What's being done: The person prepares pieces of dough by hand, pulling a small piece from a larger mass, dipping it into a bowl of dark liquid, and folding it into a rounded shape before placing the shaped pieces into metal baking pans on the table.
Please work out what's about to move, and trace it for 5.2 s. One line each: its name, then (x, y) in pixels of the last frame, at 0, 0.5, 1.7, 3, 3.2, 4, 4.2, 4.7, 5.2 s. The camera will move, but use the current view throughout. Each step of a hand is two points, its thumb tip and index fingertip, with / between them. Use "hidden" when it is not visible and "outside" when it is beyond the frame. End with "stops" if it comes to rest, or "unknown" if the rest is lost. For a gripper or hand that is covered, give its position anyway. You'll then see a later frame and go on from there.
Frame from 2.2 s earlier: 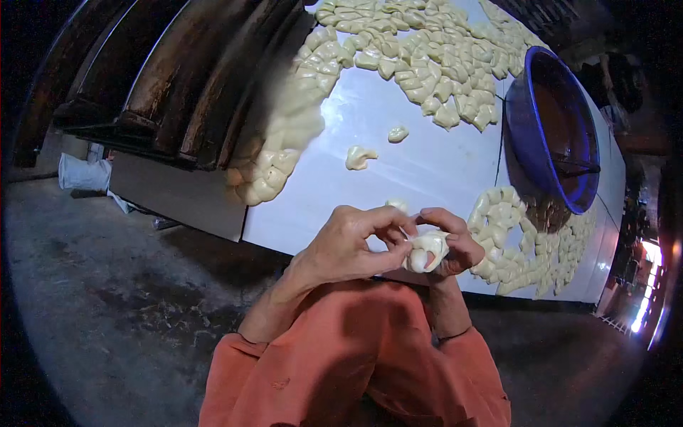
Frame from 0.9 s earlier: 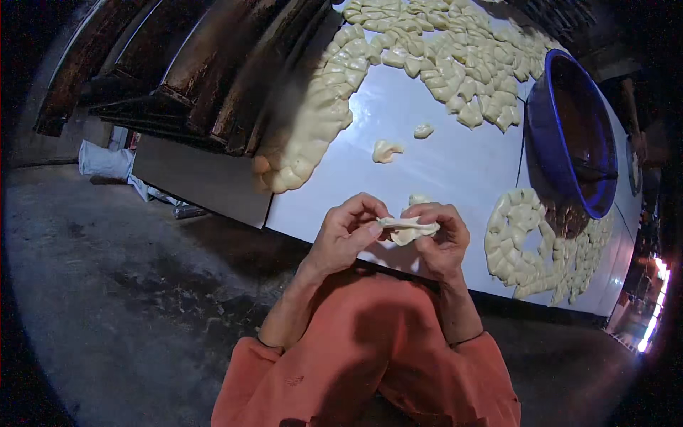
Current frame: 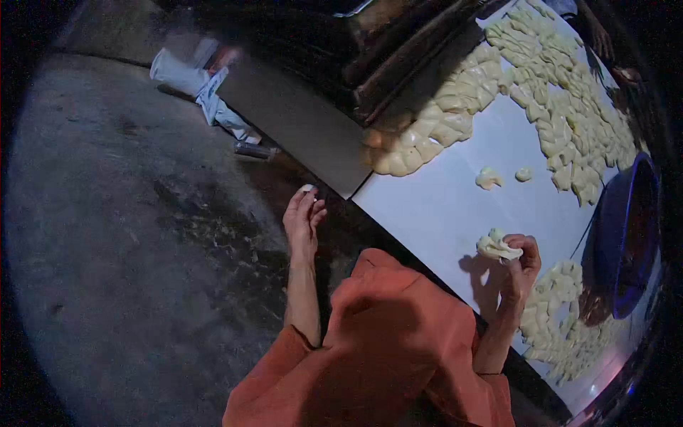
pale dough piece: (497, 248) (497, 238) (504, 210) (482, 220) (479, 221) (482, 218) (489, 218) (489, 218) (472, 221)
left hand: (308, 192)/(307, 185) (321, 171)/(313, 175) (269, 179)/(279, 191) (472, 218)/(473, 211) (470, 221)/(469, 210) (471, 232)/(480, 192) (473, 218)/(480, 190) (472, 218)/(472, 207) (453, 219)/(453, 213)
right hand: (502, 251)/(510, 246) (499, 239)/(507, 232) (505, 215)/(509, 212) (488, 227)/(486, 212) (484, 224)/(483, 217) (487, 223)/(490, 211) (488, 224)/(493, 201) (486, 219)/(485, 204) (467, 225)/(467, 207)

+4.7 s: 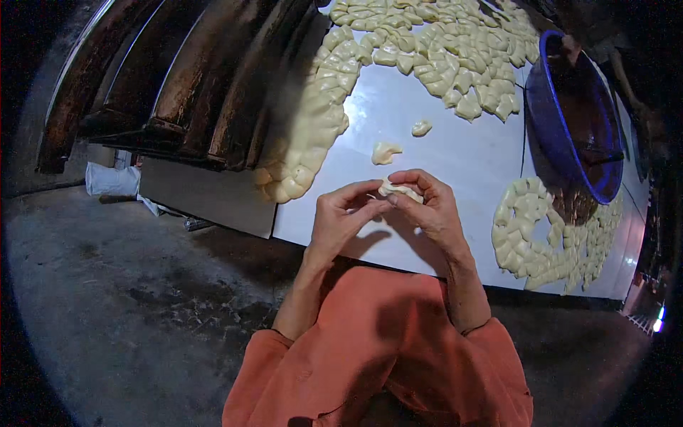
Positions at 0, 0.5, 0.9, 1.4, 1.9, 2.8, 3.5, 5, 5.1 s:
pale dough piece: (400, 191) (385, 203) (382, 231) (412, 211) (413, 213) (391, 200) (381, 206) (423, 193) (423, 193)
left hand: (383, 201)/(381, 189) (368, 210)/(367, 203) (341, 221)/(338, 216) (245, 226)/(256, 219) (247, 240)/(246, 233) (241, 247)/(231, 242) (378, 212)/(379, 198) (373, 212)/(383, 168) (376, 208)/(382, 169)
right hand: (394, 195)/(389, 181) (378, 211)/(372, 194) (375, 244)/(376, 238) (407, 209)/(407, 202) (407, 214)/(408, 207) (393, 199)/(389, 191) (403, 190)/(394, 184) (413, 191)/(416, 179) (412, 193)/(415, 182)

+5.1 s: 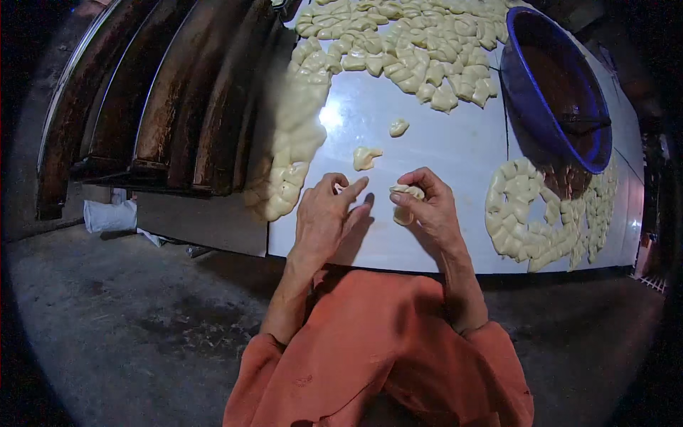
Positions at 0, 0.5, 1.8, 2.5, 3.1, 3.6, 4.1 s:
pale dough piece: (408, 192) (399, 202) (407, 196) (425, 197) (495, 186) (549, 113) (551, 109)
left hand: (364, 214)/(364, 175) (378, 200)/(377, 199) (300, 267)/(295, 255) (414, 196)/(417, 189) (515, 201)/(498, 148) (471, 181)/(470, 165) (467, 161)/(464, 151)
right hand: (396, 194)/(399, 182) (392, 206)/(394, 198) (411, 182)/(409, 186) (431, 199)/(425, 187) (506, 182)/(504, 173) (548, 109)/(547, 106) (550, 98)/(546, 100)

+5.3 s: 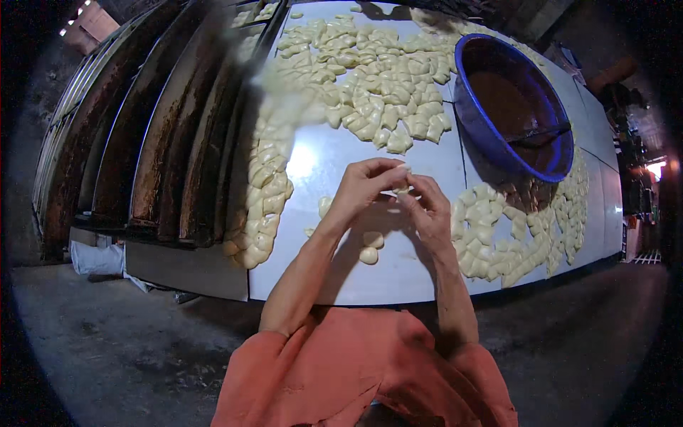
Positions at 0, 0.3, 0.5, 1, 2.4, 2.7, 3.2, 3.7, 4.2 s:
pale dough piece: (401, 179) (400, 192) (393, 203) (394, 249) hidden hidden (394, 250) stops
pale dough piece: (324, 206) (324, 206) (324, 206) (324, 206) (339, 211) (350, 209) (380, 205) (391, 214) (401, 211)
left hand: (402, 170)/(402, 166) (398, 192)/(400, 179) (397, 201)/(397, 192) (372, 256)/(375, 220) (330, 219)/(326, 209) (335, 218)/(334, 207) (345, 216)/(326, 175) (347, 192)/(346, 177) (397, 210)/(396, 203)
right hand: (401, 193)/(401, 176) (410, 183)/(411, 178) (404, 185)/(406, 193) (402, 252)/(403, 237) (328, 207)/(326, 209) (342, 212)/(340, 209) (381, 202)/(380, 188) (399, 200)/(394, 196) (409, 205)/(405, 195)

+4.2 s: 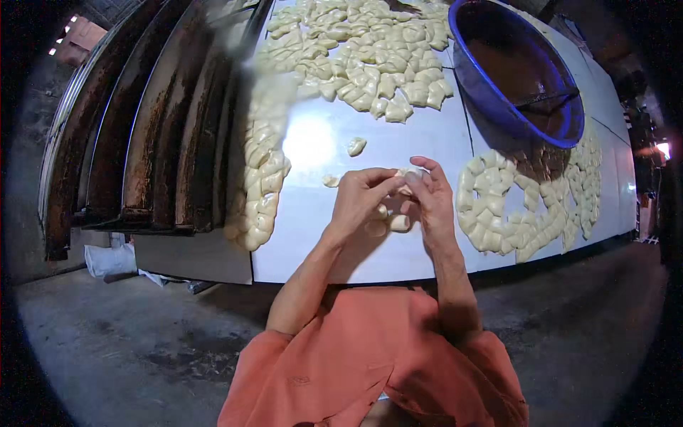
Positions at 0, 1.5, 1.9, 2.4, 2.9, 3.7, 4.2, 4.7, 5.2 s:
pale dough piece: (400, 223) (400, 223) (400, 223) (400, 223) (400, 223) (400, 223) (400, 224) (377, 225) (377, 225)
pale dough piece: (407, 180) (506, 93) (476, 134) (417, 148) (417, 160) (400, 194) (396, 215) (379, 211) (379, 211)
left hand: (401, 180)/(401, 173) (442, 170)/(441, 162) (455, 125)/(470, 135) (410, 152)/(411, 146) (415, 150)/(417, 148) (397, 187)/(393, 175) (383, 230)/(386, 205) (345, 238)/(338, 189) (509, 193)/(518, 178)
right hand: (414, 174)/(410, 163) (507, 86)/(505, 91) (489, 110)/(482, 109) (417, 165)/(423, 148) (414, 177)/(415, 156) (413, 199)/(412, 187) (398, 227)/(396, 203) (423, 214)/(431, 191) (522, 203)/(529, 206)

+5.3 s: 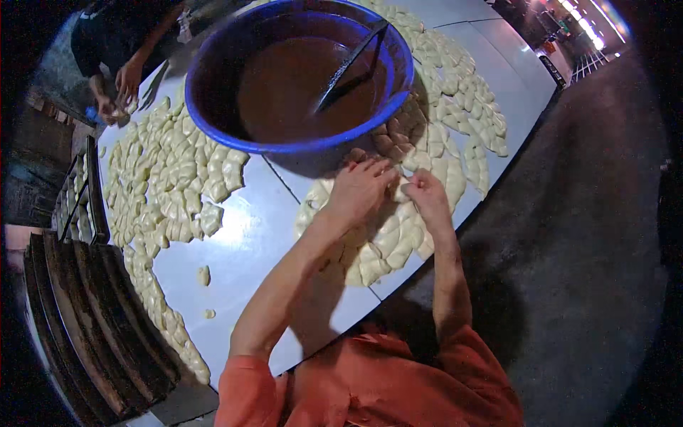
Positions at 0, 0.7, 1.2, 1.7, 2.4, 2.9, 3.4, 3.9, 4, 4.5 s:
pale dough piece: (399, 188) (381, 210) (269, 253) (270, 245) (275, 247) (282, 249) (305, 127) (284, 194) (279, 213) (236, 258)
left hand: (380, 188)/(391, 168) (359, 185)/(372, 176) (269, 264)/(260, 243) (261, 260)/(259, 244) (263, 255)/(262, 240) (313, 249)/(272, 195) (270, 248)/(267, 234) (258, 206)/(287, 190) (254, 219)/(279, 207) (227, 264)/(235, 252)
right hand: (404, 186)/(410, 187) (388, 207)/(380, 179) (276, 247)/(275, 238) (260, 255)/(263, 249) (271, 244)/(274, 233) (281, 222)/(280, 215) (303, 131)/(306, 133) (275, 153)/(273, 152) (274, 179)/(270, 175) (244, 275)/(235, 253)

